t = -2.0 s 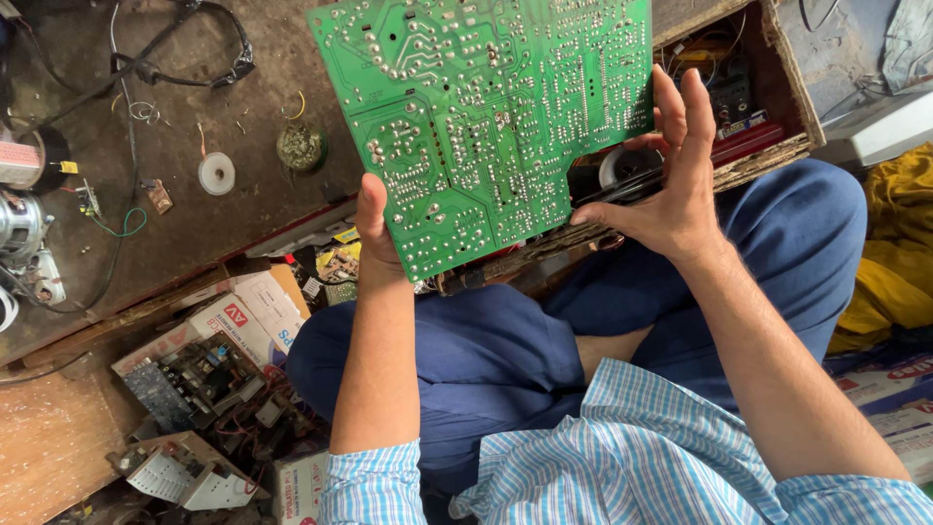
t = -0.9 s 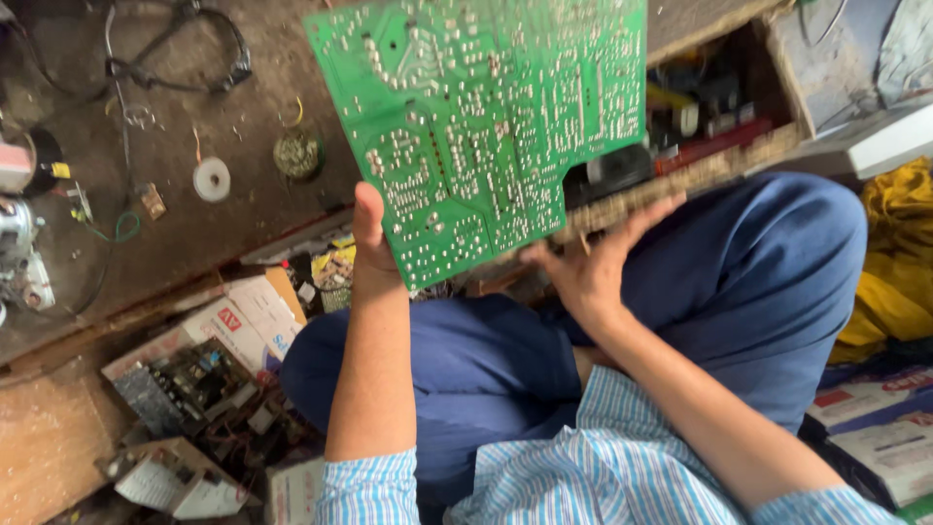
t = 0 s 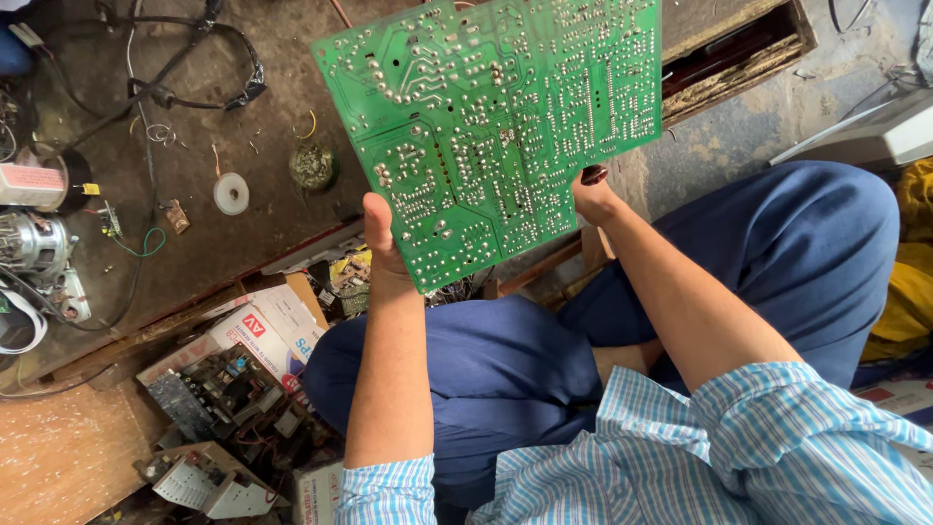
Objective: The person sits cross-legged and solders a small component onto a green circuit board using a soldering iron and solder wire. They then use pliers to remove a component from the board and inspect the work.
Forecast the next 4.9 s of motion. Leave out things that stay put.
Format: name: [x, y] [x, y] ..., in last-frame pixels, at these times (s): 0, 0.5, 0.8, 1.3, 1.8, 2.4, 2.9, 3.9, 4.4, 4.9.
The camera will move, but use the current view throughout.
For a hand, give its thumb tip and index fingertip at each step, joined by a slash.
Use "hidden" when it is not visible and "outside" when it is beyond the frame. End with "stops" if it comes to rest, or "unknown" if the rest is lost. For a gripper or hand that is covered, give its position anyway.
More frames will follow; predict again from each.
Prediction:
yellow-handled soldering iron: hidden [689, 216] [742, 194] [657, 196] [641, 194] [646, 179] [651, 171] [768, 155] [654, 199] [645, 190]
left hand: [367, 202]/[427, 148] [367, 187]/[430, 130] [367, 178]/[430, 125] [375, 178]/[435, 128] [376, 182]/[435, 128] [380, 184]/[438, 133] [381, 186]/[440, 135] [376, 173]/[429, 127] stops
right hand: [557, 150]/[551, 152] [673, 246]/[656, 244] [723, 245]/[731, 225] [691, 232]/[706, 199] [674, 233]/[684, 194] [681, 208]/[685, 168] [689, 201]/[691, 159] [793, 200]/[819, 171] [709, 233]/[701, 217] [696, 223]/[692, 209]

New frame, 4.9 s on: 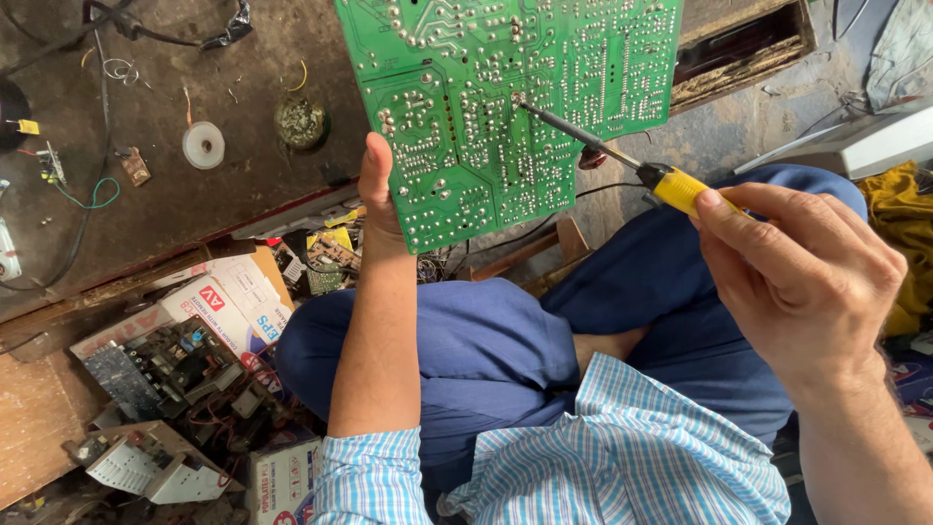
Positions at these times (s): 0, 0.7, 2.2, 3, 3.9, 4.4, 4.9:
yellow-handled soldering iron: [656, 176] [657, 204] [654, 180] [660, 167] [667, 152] stops
right hand: [702, 213]/[703, 198] [688, 241]/[706, 208] [695, 223]/[698, 198] [712, 211]/[707, 183] [730, 204]/[712, 163] [736, 204]/[716, 163] [740, 200]/[716, 159]

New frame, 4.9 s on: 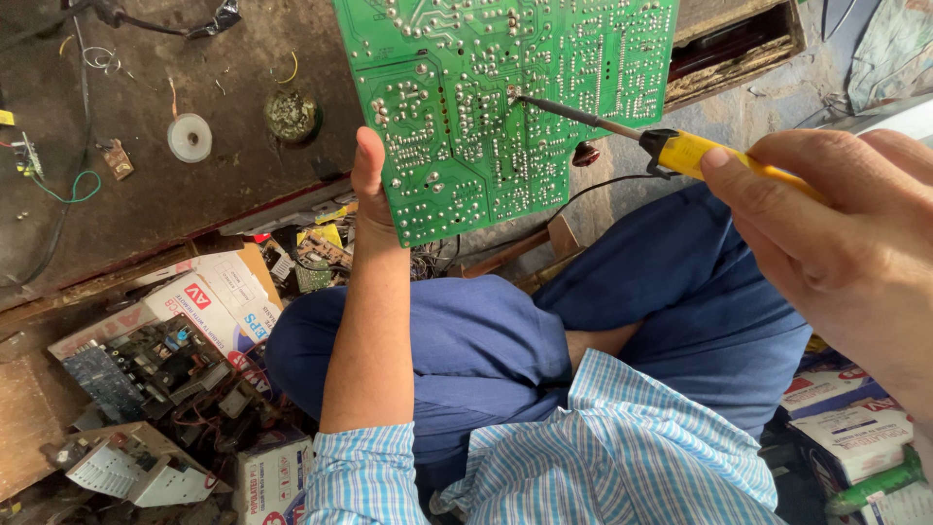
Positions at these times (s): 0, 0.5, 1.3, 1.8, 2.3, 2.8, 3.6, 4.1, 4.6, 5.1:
yellow-handled soldering iron: [660, 143] [681, 150] [634, 192] [632, 182] [635, 191] [652, 185] [651, 192] [639, 183] [631, 182] [646, 201]
left hand: [361, 135]/[423, 87] [355, 133]/[419, 82] [353, 132]/[420, 82] [356, 131]/[420, 80] [355, 129]/[421, 84] [353, 131]/[419, 84] [355, 129]/[419, 83] [354, 131]/[420, 84] [352, 132]/[418, 84] [343, 133]/[412, 83]
right hand: [732, 196]/[710, 155] [753, 205]/[739, 166] [667, 227]/[674, 197] [665, 217]/[672, 187] [673, 219]/[676, 187] [688, 225]/[705, 187] [690, 224]/[704, 191] [678, 219]/[688, 184] [675, 211]/[671, 188] [688, 235]/[694, 205]

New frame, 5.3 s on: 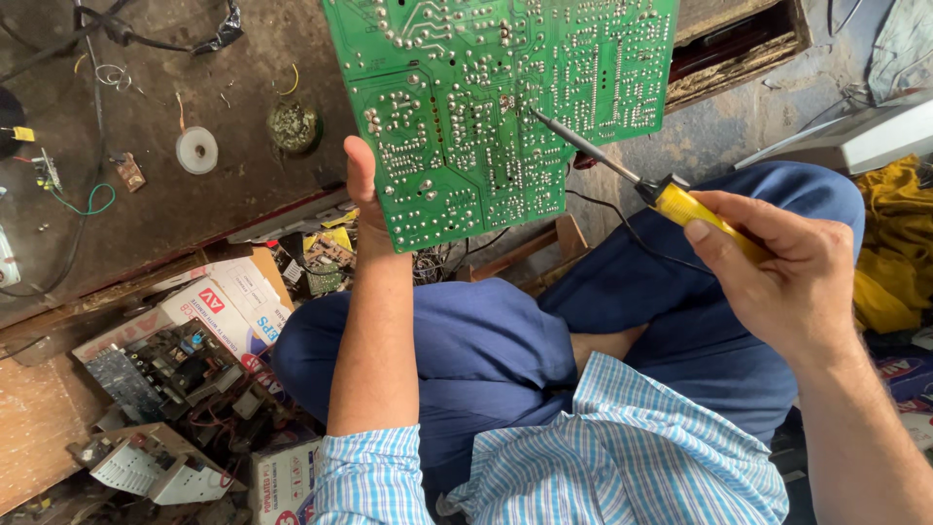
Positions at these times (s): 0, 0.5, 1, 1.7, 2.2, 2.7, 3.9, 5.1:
yellow-handled soldering iron: [656, 193] [639, 184] [690, 169] [640, 187] [647, 186] [636, 185] [654, 185] [641, 183]
right hand: [698, 225]/[705, 197] [681, 218]/[687, 187] [716, 207]/[720, 188] [679, 225]/[687, 196] [688, 220]/[698, 190] [681, 223]/[688, 193] [696, 219]/[703, 194] [681, 217]/[688, 192]

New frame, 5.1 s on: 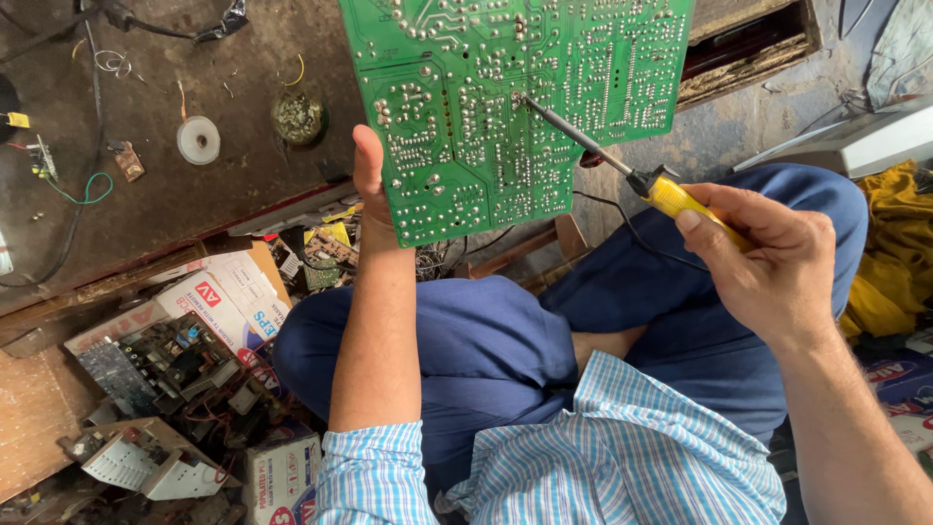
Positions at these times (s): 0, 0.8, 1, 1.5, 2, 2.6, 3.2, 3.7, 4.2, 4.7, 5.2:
wooden tool drawer: [706, 74] [706, 74] [706, 74] [706, 74] [706, 74] [706, 74] [706, 74] [710, 71] [674, 179] [649, 185] [649, 185]
yellow-handled soldering iron: [646, 182] [642, 183] [641, 183] [660, 188] [680, 177] [648, 178] hidden hidden hidden hidden hidden
long red-handled screwdriver: hidden hidden hidden hidden hidden hidden hidden hidden [682, 181] [685, 182] outside
left hand: [354, 131]/[421, 84] [356, 136]/[423, 87] [353, 135]/[424, 87] [348, 130]/[421, 85] [348, 129]/[420, 85] [356, 131]/[428, 90] [363, 137]/[438, 95] [356, 121]/[431, 86] [339, 100]/[410, 77] [341, 103]/[409, 86] [368, 96]/[430, 71]
right hand: [686, 217]/[693, 193] [676, 219]/[683, 193] [675, 219]/[683, 193] [697, 223]/[706, 198] [719, 212]/[730, 200] [609, 207]/[635, 182] [588, 104]/[577, 92] [587, 160]/[580, 151] [606, 249]/[637, 259] [697, 192]/[722, 151] [897, 203]/[919, 162]

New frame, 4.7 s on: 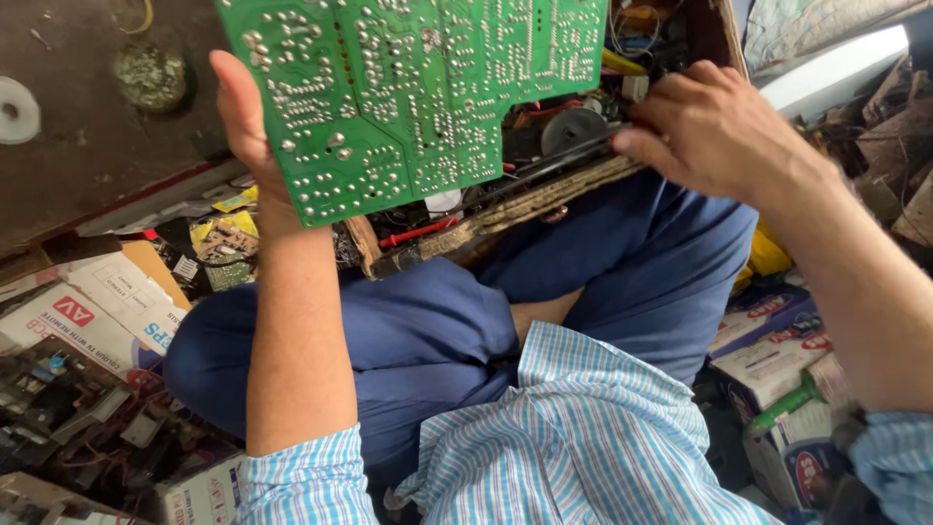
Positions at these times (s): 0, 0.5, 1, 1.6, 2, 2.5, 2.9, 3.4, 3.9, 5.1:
green circuit board: [415, 61] [427, 30] [434, 23] [441, 21] [439, 20] [442, 22] [445, 26] [430, 25] [430, 6] [409, 29]
long red-handled screwdriver: [605, 143] [811, 118] [869, 38] [709, 20] [717, 10] outside [663, 14] [635, 12] [670, 138] [568, 56]
left hand: [214, 60]/[300, 39] [249, 52]/[324, 20] [261, 55]/[340, 18] [278, 50]/[365, 5] [278, 58]/[370, 7] [277, 56]/[367, 5] [278, 55]/[371, 9] [263, 41]/outside outside outside
right hand: [618, 151]/[637, 110] [783, 154]/[797, 116] [825, 69]/[847, 41] [603, 44]/outside [612, 27]/outside [562, 21]/outside [543, 18]/outside [528, 28]/outside [658, 131]/[669, 105] [543, 170]/[534, 140]

